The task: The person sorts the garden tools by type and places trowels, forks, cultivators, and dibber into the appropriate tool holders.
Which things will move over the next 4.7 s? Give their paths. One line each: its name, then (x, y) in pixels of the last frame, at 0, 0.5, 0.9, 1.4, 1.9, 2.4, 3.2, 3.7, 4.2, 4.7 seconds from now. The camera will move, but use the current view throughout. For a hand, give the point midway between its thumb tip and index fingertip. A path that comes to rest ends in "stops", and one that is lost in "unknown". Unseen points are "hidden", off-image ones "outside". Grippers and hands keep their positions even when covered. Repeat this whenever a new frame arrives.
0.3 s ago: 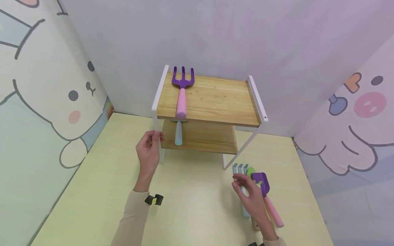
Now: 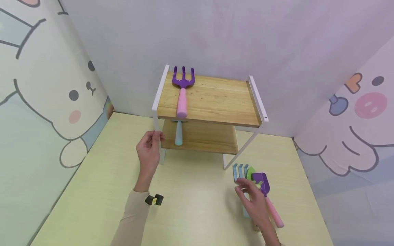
light blue garden fork: (243, 189) (243, 189) (243, 189) (243, 189) (241, 189) (241, 193) (239, 200) (239, 199) (239, 196) (239, 189)
right hand: (238, 188) (243, 193) (246, 198) (246, 200) (244, 200) (243, 205) (243, 211) (243, 212) (242, 209) (242, 202)

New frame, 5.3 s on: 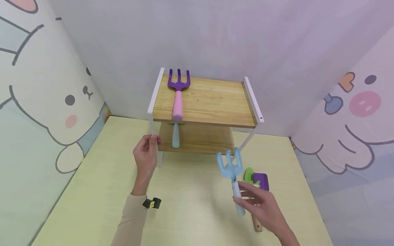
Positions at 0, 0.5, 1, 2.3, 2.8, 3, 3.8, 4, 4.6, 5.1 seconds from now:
light blue garden fork: (234, 181) (232, 175) (230, 165) (224, 129) (218, 116) (218, 111) (214, 100) (212, 99) (207, 96) (205, 93)
right hand: (237, 195) (235, 190) (233, 180) (227, 144) (222, 128) (221, 122) (214, 107) (212, 104) (206, 100) (204, 98)

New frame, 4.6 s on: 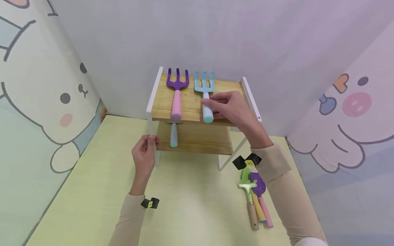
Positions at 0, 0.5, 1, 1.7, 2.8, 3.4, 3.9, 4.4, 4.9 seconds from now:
right hand: (205, 99) (203, 98) (207, 98) (214, 104) (227, 127) (231, 142) (233, 154) (235, 165) (238, 175)

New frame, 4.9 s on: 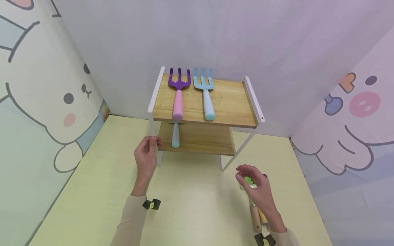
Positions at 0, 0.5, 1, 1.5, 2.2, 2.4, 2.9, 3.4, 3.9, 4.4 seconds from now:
green hand rake with wooden handle: (253, 206) (253, 206) (253, 206) (253, 206) (253, 206) (253, 204) (251, 207) (252, 207) (251, 202) (250, 197)
right hand: (240, 176) (243, 184) (247, 193) (252, 203) (256, 211) (255, 212) (254, 218) (254, 216) (254, 210) (253, 206)

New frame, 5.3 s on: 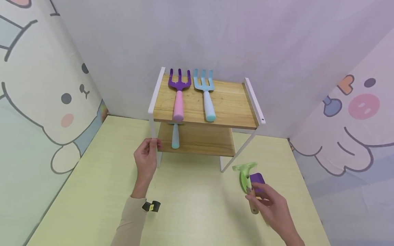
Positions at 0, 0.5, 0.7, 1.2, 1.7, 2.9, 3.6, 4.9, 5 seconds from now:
green hand rake with wooden handle: (249, 187) (247, 180) (247, 178) (247, 172) (246, 164) (246, 132) (244, 118) (235, 103) (235, 102)
right hand: (251, 196) (249, 190) (249, 188) (248, 182) (248, 173) (250, 140) (246, 124) (236, 108) (236, 107)

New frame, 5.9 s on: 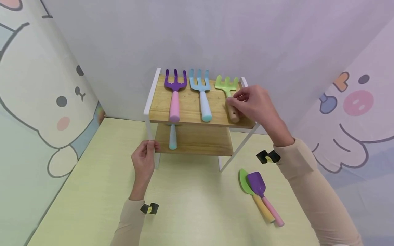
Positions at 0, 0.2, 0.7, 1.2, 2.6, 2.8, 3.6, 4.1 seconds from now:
right hand: (231, 101) (233, 100) (238, 104) (239, 112) (247, 154) (247, 159) (249, 171) (251, 177)

